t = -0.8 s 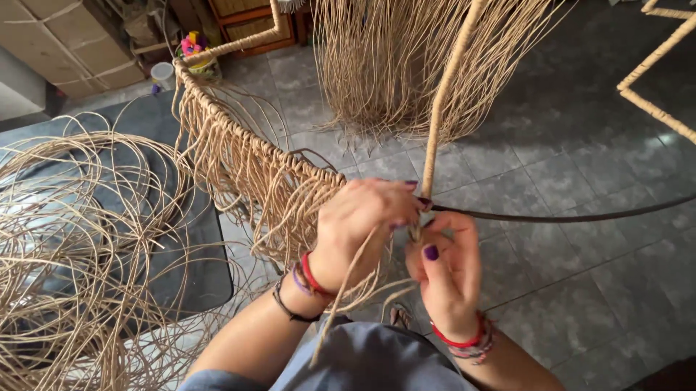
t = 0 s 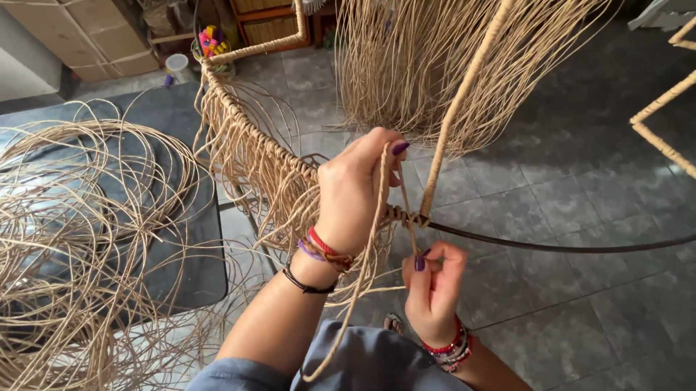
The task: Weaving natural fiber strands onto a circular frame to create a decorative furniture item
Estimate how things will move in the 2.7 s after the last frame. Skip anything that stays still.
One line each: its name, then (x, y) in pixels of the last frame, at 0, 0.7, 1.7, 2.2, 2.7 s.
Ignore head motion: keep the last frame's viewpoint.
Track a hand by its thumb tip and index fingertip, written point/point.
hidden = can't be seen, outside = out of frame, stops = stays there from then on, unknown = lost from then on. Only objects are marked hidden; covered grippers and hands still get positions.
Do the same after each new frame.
tan fiber strand: (383, 195) (412, 193) (355, 262) (348, 239) (418, 216)
left hand: (394, 148)/(403, 153) (380, 132)/(385, 138) (334, 280)/(339, 306) (329, 268)/(346, 276) (446, 262)/(432, 213)
right hand: (419, 264)/(425, 264) (411, 276)/(411, 270) (418, 240)/(430, 242) (405, 224)/(416, 229) (452, 206)/(451, 204)

